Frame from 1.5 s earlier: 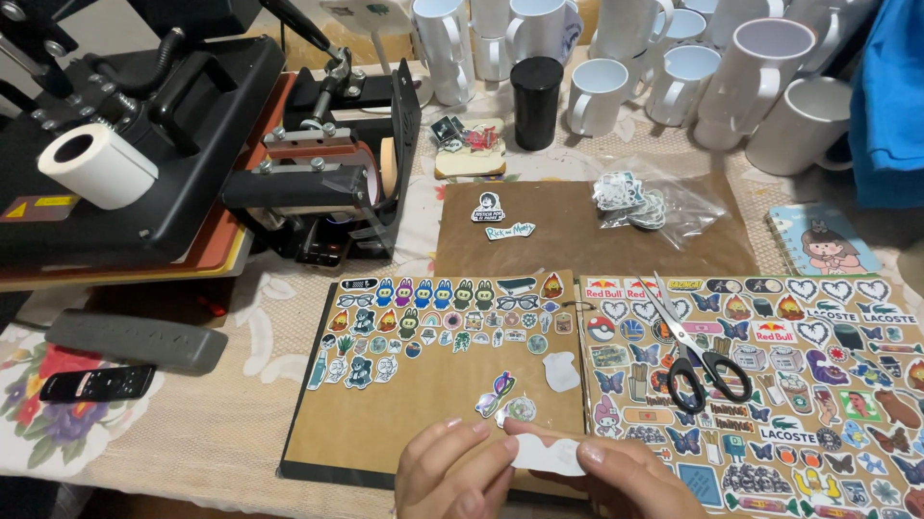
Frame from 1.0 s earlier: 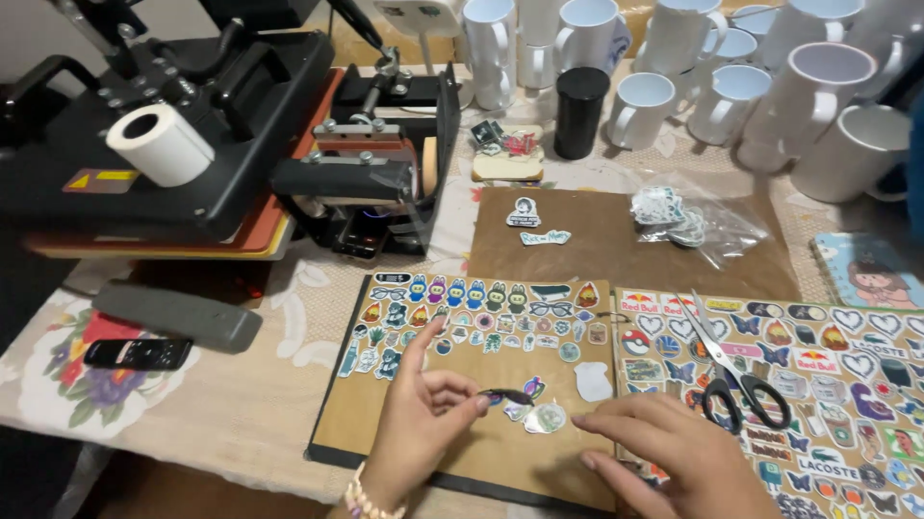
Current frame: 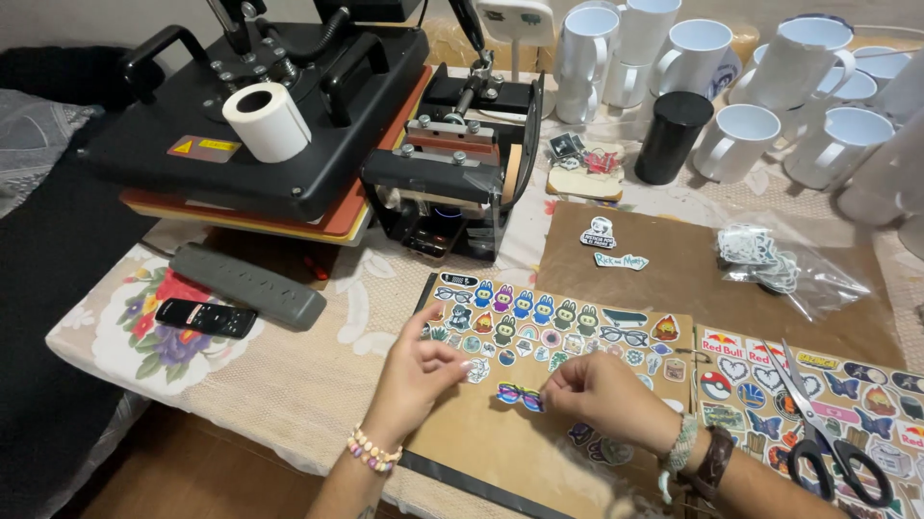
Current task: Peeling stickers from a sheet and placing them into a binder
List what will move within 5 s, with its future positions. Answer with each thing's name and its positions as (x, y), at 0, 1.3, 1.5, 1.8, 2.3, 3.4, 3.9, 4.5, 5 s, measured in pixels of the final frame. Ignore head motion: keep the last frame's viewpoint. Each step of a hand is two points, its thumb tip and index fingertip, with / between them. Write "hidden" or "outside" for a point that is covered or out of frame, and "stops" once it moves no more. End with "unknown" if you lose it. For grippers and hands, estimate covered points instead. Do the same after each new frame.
rainbow sunglasses sticker: (521, 396) (508, 384) (511, 387) (543, 394) (527, 384) (522, 391) (519, 390) (520, 382) (520, 382)
left hand: (470, 369)/(438, 305) (501, 416)/(470, 354) (500, 414)/(467, 352) (500, 415)/(472, 354) (501, 415)/(470, 355) (537, 454)/(513, 372) (542, 461)/(526, 376) (457, 413)/(451, 390) (493, 423)/(490, 394)
right hand: (547, 395)/(551, 410) (526, 376)/(543, 397) (529, 379)/(542, 397) (559, 385)/(574, 404) (544, 377)/(566, 397) (533, 380)/(546, 400) (702, 343)/(684, 352) (815, 483)/(834, 442) (805, 469)/(815, 408)

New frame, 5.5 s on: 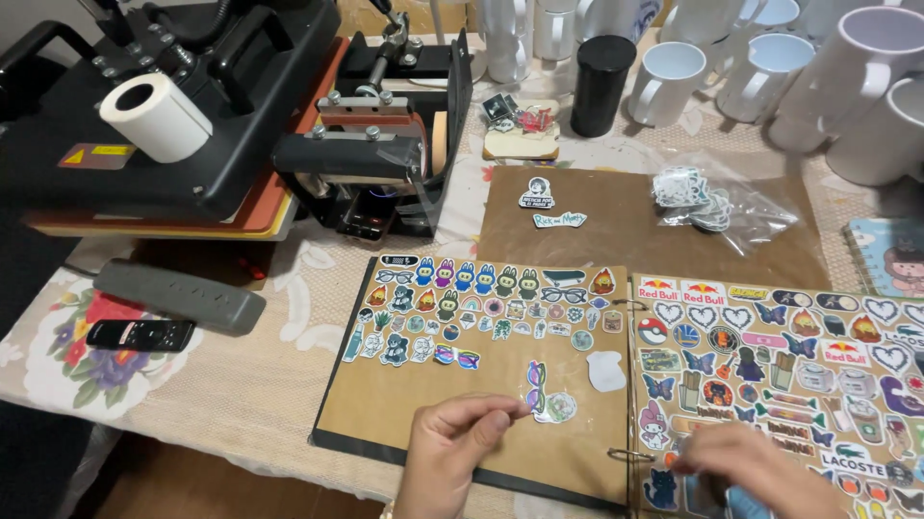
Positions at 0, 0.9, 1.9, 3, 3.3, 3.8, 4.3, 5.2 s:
black-handled scissors: (696, 483) (593, 459) (591, 461) (674, 416) (798, 350) (788, 363) stops
round pale green sticker: (562, 407) (562, 407) (562, 407) (562, 407) (562, 407) (562, 407) (573, 395) (601, 497)
left hand: (507, 416)/(518, 405) (546, 410)/(561, 409) (538, 408)/(550, 406) (470, 375)/(448, 337) (411, 374)/(389, 338) (457, 397)/(445, 359) (463, 409)/(454, 369) (581, 487)/(555, 477)
right hand: (681, 510)/(668, 451) (613, 502)/(600, 511) (597, 506)/(604, 503) (699, 464)/(683, 397) (801, 399)/(816, 346) (607, 422)/(606, 402) (572, 402)/(569, 401) (643, 518)/(616, 501)

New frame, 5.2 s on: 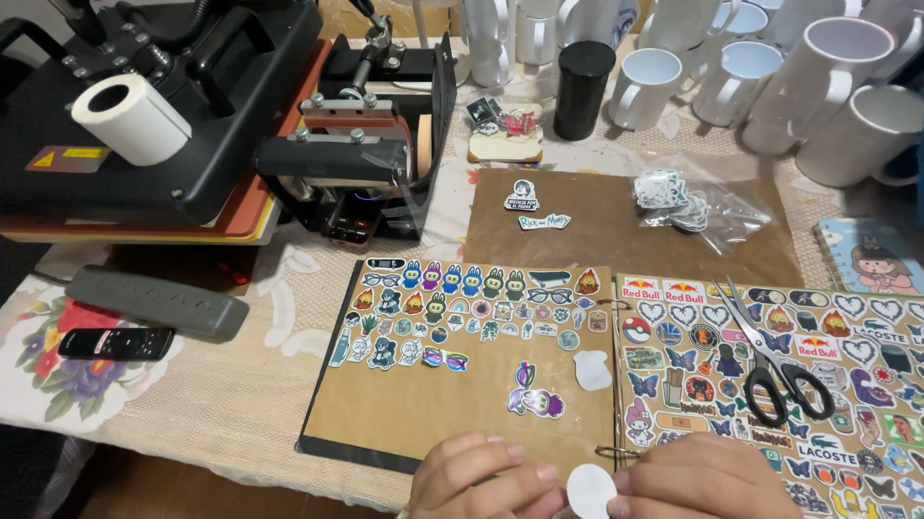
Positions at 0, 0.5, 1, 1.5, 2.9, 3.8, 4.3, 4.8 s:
round pale green sticker: (591, 490) (589, 505) (597, 504) (515, 408) (503, 425) (486, 363) stops
left hand: (571, 482)/(545, 472) (567, 503)/(584, 496) (562, 516)/(585, 502) (453, 450)/(391, 424) (492, 437)/(446, 388) (489, 423)/(441, 356) (496, 426)/(457, 364) (496, 428)/(458, 365)
right hand: (631, 509)/(605, 494) (638, 512)/(598, 495) (648, 508)/(603, 495) (528, 407)/(528, 411) (510, 426)/(520, 440) (489, 360)/(505, 330) (493, 356)/(500, 333) (494, 355)/(499, 336)

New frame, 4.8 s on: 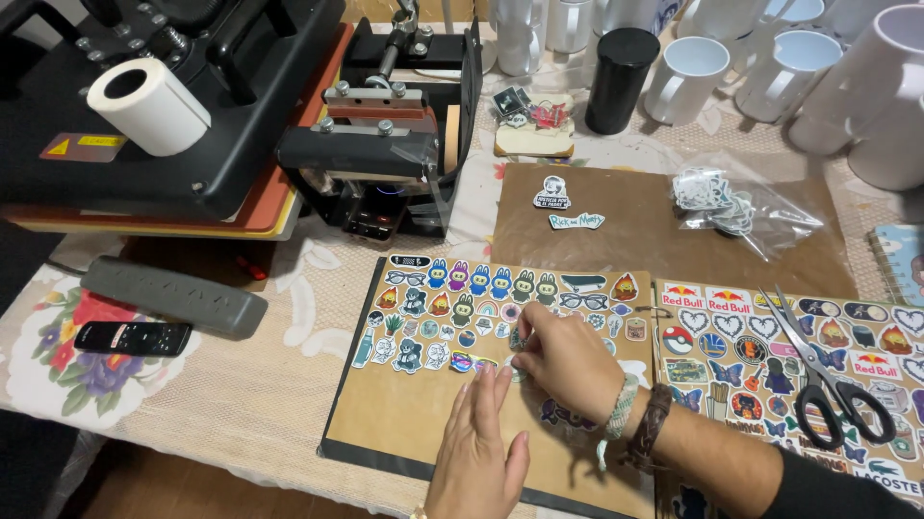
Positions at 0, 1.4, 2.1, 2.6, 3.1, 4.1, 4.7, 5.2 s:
purple glasses sticker: (555, 396) (555, 396) (555, 396) (563, 386) (573, 414) (577, 439) (580, 454) (592, 494)
left hand: (526, 437)/(490, 371) (572, 467)/(598, 422) (575, 499)/(569, 424) (519, 424)/(553, 394) (545, 424)/(540, 406) (567, 438)/(583, 413) (570, 447)/(590, 430) (590, 474)/(609, 462)
right hand: (524, 360)/(530, 341) (712, 493)/(697, 471) (618, 481)/(616, 463) (647, 459)/(645, 426) (604, 431)/(610, 372) (624, 473)/(623, 437) (599, 478)/(601, 451) outside/(597, 466)

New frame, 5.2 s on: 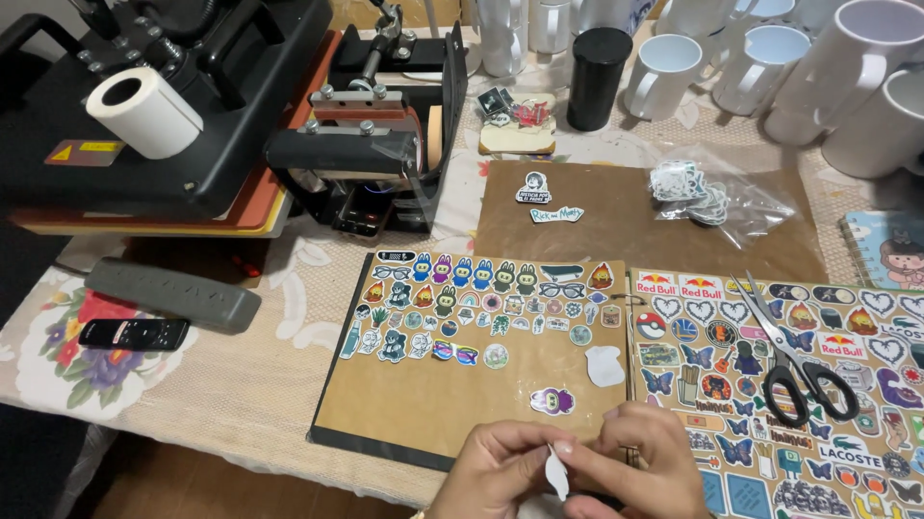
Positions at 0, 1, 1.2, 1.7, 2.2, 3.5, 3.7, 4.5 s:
purple glasses sticker: (556, 473) (478, 344) (478, 343) (477, 345) (462, 340) (479, 343) stops
left hand: (556, 455)/(577, 445) (460, 337)/(460, 339) (459, 336)/(459, 338) (459, 334)/(457, 344) (442, 316)/(447, 321) (445, 356)/(449, 344) (455, 366)/(451, 347) (491, 392)/(477, 344)
right hand: (571, 499)/(560, 445) (502, 337)/(505, 338) (514, 343)/(514, 340) (501, 365)/(484, 340) (504, 363)/(483, 345) (499, 352)/(508, 338) (497, 351)/(510, 343) (502, 351)/(511, 345)

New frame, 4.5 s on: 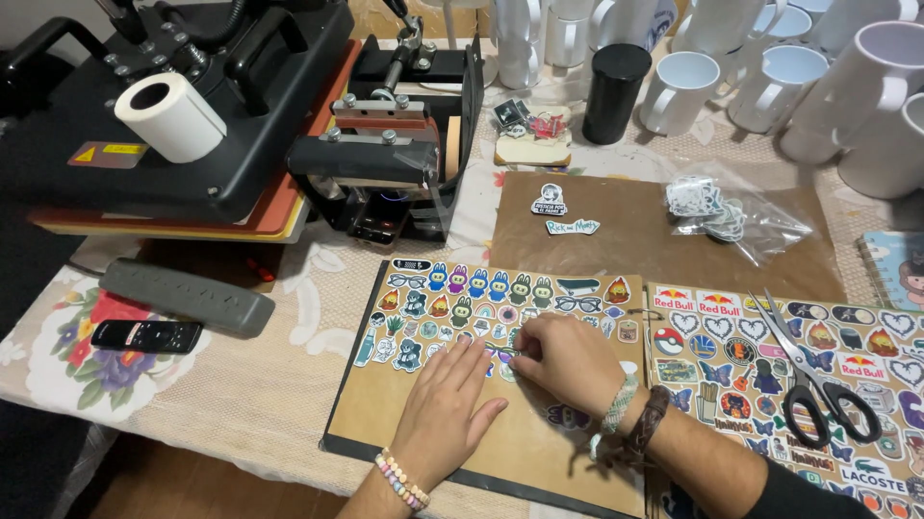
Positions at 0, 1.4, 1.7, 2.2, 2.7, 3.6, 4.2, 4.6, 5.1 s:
round pale green sticker: (508, 372) (508, 372) (508, 372) (509, 373) (506, 372) (505, 374) (549, 357) (532, 354) (531, 356)
left hand: (504, 401)/(491, 352) (534, 441)/(505, 353) (520, 438)/(483, 339) (524, 452)/(491, 342) (523, 449)/(484, 340) (523, 445)/(486, 341) (527, 447)/(509, 356) stops
right hand: (516, 360)/(525, 354) (533, 374)/(539, 367) (511, 392)/(534, 366) (512, 375)/(523, 364) (514, 371)/(517, 364) (514, 365)/(526, 372) (548, 350)/(557, 361) (536, 352)/(546, 339) (541, 353)/(545, 339)

